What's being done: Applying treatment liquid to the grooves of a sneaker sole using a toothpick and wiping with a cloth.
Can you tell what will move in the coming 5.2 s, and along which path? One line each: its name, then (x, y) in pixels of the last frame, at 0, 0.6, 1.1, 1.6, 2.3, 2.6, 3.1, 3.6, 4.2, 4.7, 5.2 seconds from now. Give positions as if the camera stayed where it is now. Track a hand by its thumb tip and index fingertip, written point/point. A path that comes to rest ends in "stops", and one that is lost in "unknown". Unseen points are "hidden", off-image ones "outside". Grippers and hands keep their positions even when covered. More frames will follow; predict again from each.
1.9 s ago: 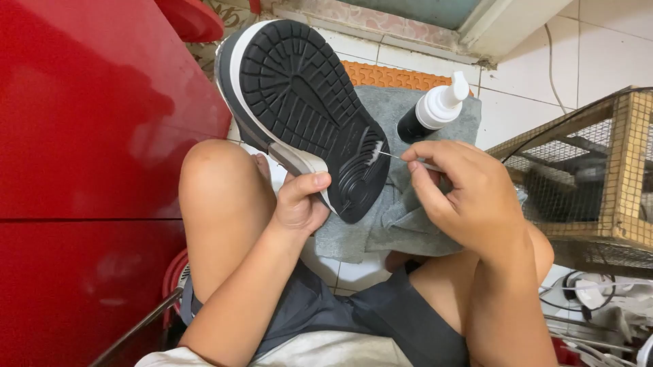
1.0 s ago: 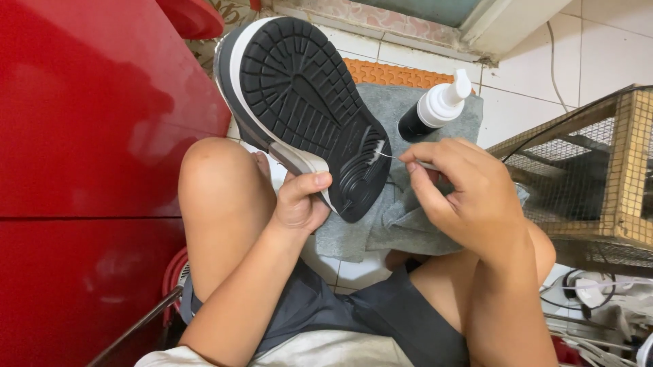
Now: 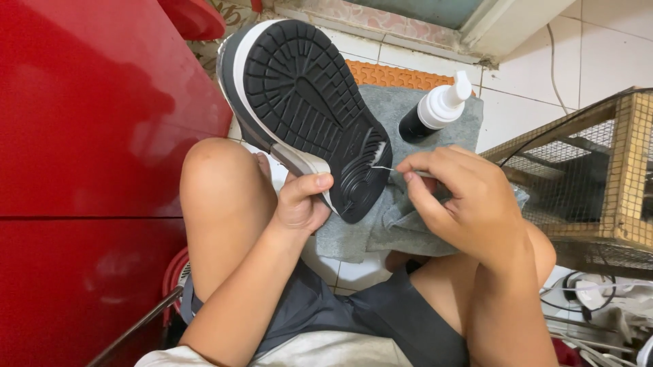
thin metal pick: (407, 171) (404, 169) (406, 175) (405, 172) (422, 148) (424, 148) (414, 154) (416, 153) (416, 153) (416, 154) (413, 160)
right hand: (411, 173)/(403, 173) (412, 169)/(402, 170) (410, 177)/(401, 178) (414, 176)/(401, 177) (427, 152)/(417, 150) (430, 151)/(420, 146) (419, 157)/(408, 154) (423, 157)/(412, 152) (423, 156)/(412, 153) (425, 157)/(412, 153) (421, 161)/(408, 160)

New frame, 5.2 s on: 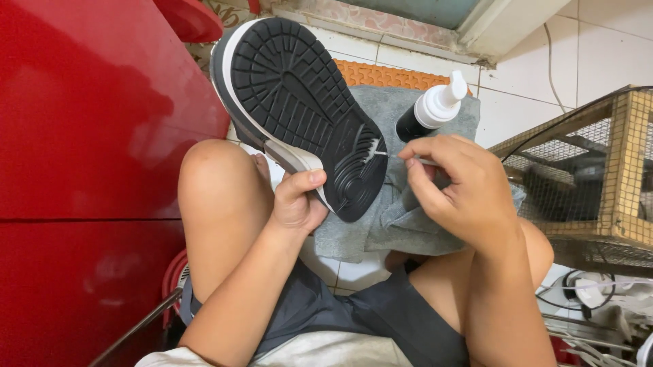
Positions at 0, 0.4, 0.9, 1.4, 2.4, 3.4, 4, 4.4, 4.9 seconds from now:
right hand: (417, 161)/(404, 159) (413, 163)/(401, 161) (411, 158)/(402, 161) (403, 167)/(394, 168) (406, 168)/(397, 165) (412, 167)/(398, 170) (412, 165)/(401, 165) stops

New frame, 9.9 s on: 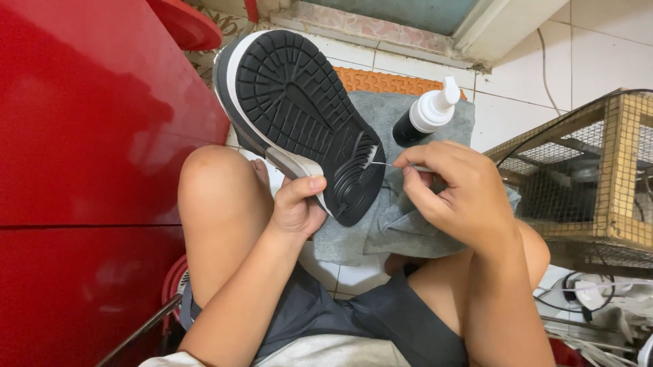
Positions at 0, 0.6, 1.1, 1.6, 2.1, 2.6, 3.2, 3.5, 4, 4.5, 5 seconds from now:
thin metal pick: (404, 166) (404, 167) (404, 166) (402, 168) (404, 163) (404, 164) (414, 151) (409, 156) stops
right hand: (412, 170)/(399, 169) (413, 170)/(396, 168) (411, 168)/(398, 167) (411, 173)/(396, 171) (414, 167)/(400, 164) (412, 166)/(397, 166) (422, 152)/(411, 154) (415, 157)/(404, 157) (413, 158)/(401, 158) stops

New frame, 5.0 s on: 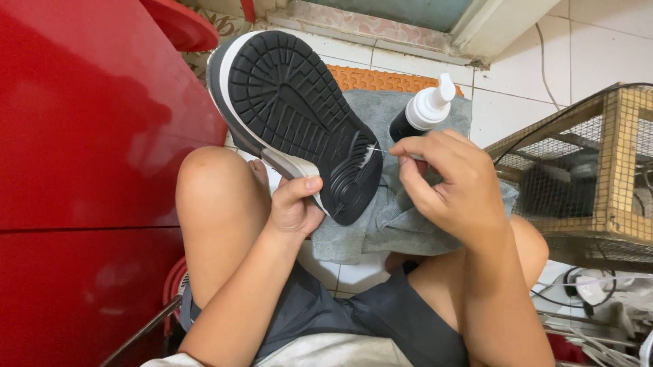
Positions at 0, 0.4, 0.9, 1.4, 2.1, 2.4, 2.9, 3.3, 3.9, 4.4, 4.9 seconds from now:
thin metal pick: (401, 154) (404, 154) (401, 164) (402, 162) (401, 165) (400, 163) (398, 168) (396, 173) (396, 171) (396, 168) (400, 165)
right hand: (408, 155)/(395, 156) (414, 156)/(399, 155) (412, 164)/(395, 165) (411, 164)/(396, 162) (410, 166)/(394, 166) (409, 165)/(394, 163) (405, 167)/(391, 169) (406, 171)/(391, 176) (405, 171)/(390, 172) (405, 167)/(389, 170) (409, 164)/(393, 166)

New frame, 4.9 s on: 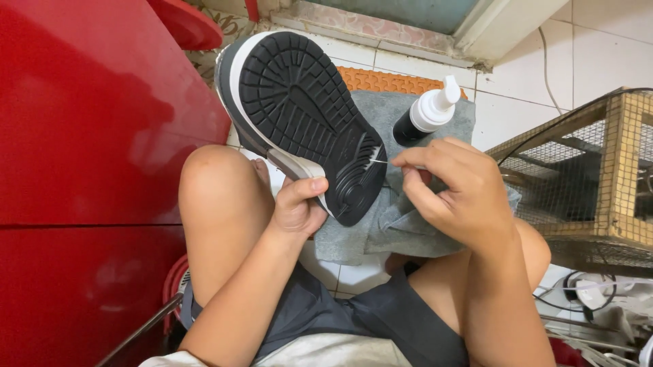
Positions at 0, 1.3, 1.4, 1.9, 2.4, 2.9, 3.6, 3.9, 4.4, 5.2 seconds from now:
black and white sneaker: (302, 124) (300, 124) (299, 122) (300, 123) (301, 126) (299, 123) (298, 122) (298, 122) (277, 116) (288, 122)
thin metal pick: (403, 165) (404, 161) (406, 161) (407, 158) (407, 155) (417, 147) (403, 164) (404, 163) (422, 146) (416, 117)
left hand: (323, 181)/(327, 138) (321, 180)/(327, 140) (321, 178)/(327, 138) (321, 179)/(327, 138) (321, 179)/(324, 137) (320, 179)/(325, 139) (320, 179)/(329, 142) (320, 179)/(324, 137) (300, 172)/(305, 132) (307, 179)/(320, 134)
right hand: (413, 164)/(397, 166) (413, 162)/(398, 162) (416, 163)/(400, 161) (416, 158)/(401, 157) (415, 159)/(400, 155) (425, 151)/(413, 150) (413, 165)/(396, 167) (413, 165)/(397, 165) (436, 154)/(414, 145) (461, 144)/(451, 135)

